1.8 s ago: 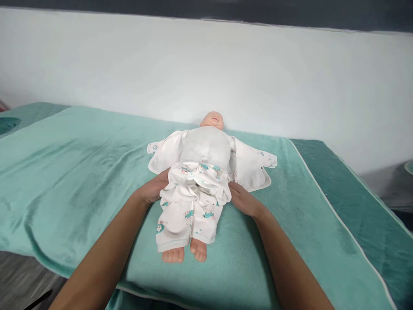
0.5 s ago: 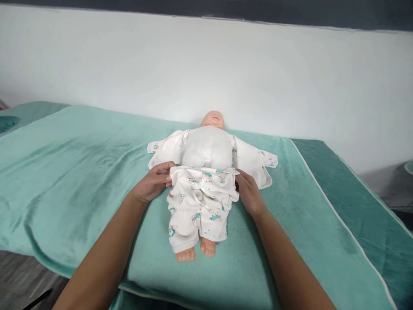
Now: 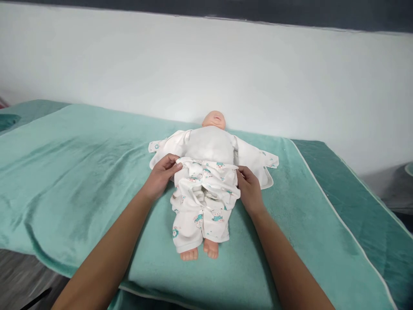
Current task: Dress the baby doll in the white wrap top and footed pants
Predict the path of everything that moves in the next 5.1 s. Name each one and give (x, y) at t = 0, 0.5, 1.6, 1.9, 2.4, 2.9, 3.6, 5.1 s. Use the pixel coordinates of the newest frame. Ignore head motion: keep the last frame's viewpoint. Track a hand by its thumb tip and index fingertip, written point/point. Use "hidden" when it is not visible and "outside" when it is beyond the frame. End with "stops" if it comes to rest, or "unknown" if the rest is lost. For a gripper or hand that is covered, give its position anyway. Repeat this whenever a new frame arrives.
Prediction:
white printed baby pants: (205, 198) (203, 194) (206, 191) (206, 190) stops
left hand: (182, 164)/(180, 164) (186, 146)/(184, 146) (196, 137)/(194, 140) (193, 140)/(192, 143) (194, 146)/(198, 138) (194, 150)/(200, 143) (190, 163)/(193, 156) (193, 158)/(196, 147)
right hand: (235, 169)/(231, 172) (234, 157)/(234, 160) (229, 141)/(233, 146) (231, 145)/(226, 140) (229, 154)/(225, 139) (233, 151)/(226, 143) (228, 162)/(229, 163) (229, 156)/(227, 157)

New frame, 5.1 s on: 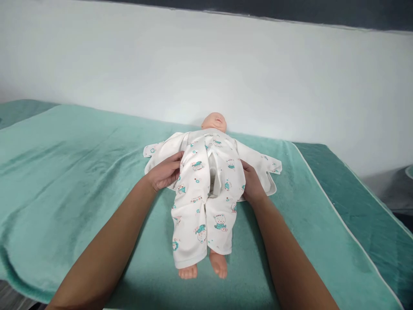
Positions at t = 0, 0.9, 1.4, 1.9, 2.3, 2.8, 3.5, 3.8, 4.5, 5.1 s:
left hand: (191, 166)/(194, 153) (192, 162)/(196, 157) (194, 155)/(199, 160) unknown
right hand: (230, 164)/(228, 164) (229, 163)/(231, 164) (229, 161)/(231, 158) (227, 164)/(228, 156) (229, 161)/(231, 159) (231, 159)/(231, 157) (226, 145)/(228, 148) (223, 145)/(224, 144) (226, 133)/(229, 136) (220, 144)/(213, 133)

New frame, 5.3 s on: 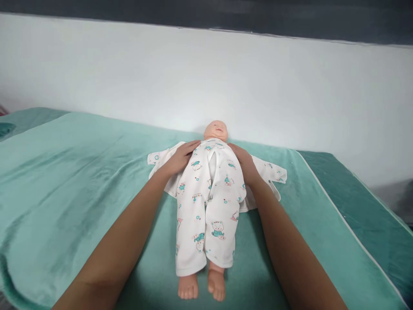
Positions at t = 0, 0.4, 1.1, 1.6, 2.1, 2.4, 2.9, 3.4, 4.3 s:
white printed baby pants: (208, 204) (210, 206) (212, 204) (210, 208) (212, 208) (213, 210) (210, 209) stops
left hand: (197, 153)/(206, 144) (192, 164)/(195, 159) (200, 164)/(200, 160) (200, 168)/(200, 161) (196, 164)/(195, 162) (193, 158)/(192, 154) (198, 163)/(198, 159) (197, 168)/(197, 164) (196, 165)/(198, 166)
right hand: (228, 158)/(223, 148) (235, 163)/(234, 167) (231, 168)/(229, 161) (229, 170)/(226, 163) (230, 166)/(228, 167) (229, 165)/(227, 164) (228, 164)/(226, 159) (226, 166)/(224, 163) (228, 165)/(225, 162)

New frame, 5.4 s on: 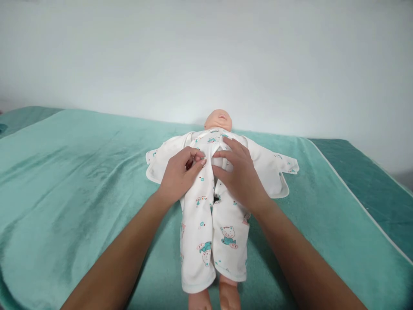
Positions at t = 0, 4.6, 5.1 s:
left hand: (202, 161)/(203, 159) (193, 142)/(194, 145) (195, 144)/(194, 144)

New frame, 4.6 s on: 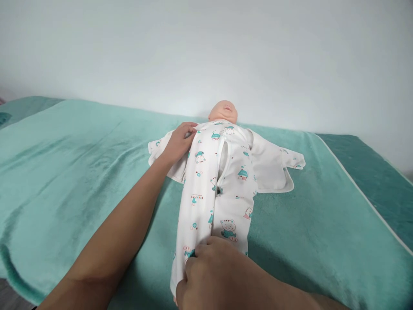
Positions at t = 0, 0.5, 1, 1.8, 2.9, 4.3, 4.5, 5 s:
white printed baby pants: (215, 203) (214, 201) (214, 197) (211, 216) (210, 219) (211, 215) stops
left hand: (197, 134)/(197, 137) (199, 136)/(197, 136) (195, 136)/(199, 131) (179, 156)/(179, 147) (184, 154)/(185, 149) (187, 187)/(191, 190) (189, 184)/(199, 182) unknown

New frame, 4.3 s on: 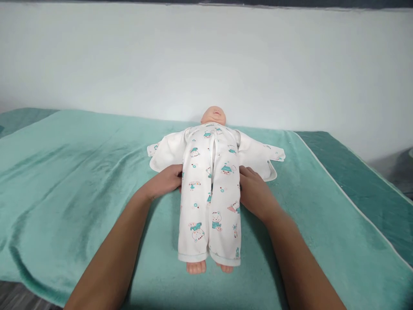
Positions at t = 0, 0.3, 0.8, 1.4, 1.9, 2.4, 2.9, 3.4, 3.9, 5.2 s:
white long-sleeved wrap top: (252, 155) (252, 155) (253, 156) (252, 157) (251, 162) (234, 151) (229, 150) (227, 151) (204, 152) (207, 152)
left hand: (186, 181)/(190, 183) (188, 178)/(197, 176) unknown
right hand: (234, 184)/(228, 184) (237, 184)/(230, 187) (234, 183)/(227, 189) (234, 187)/(228, 190) (265, 169)/(271, 173) (228, 177)/(230, 172) (218, 185)/(222, 189) (233, 169)/(233, 182) (206, 126)/(206, 127) (213, 128)/(207, 117)

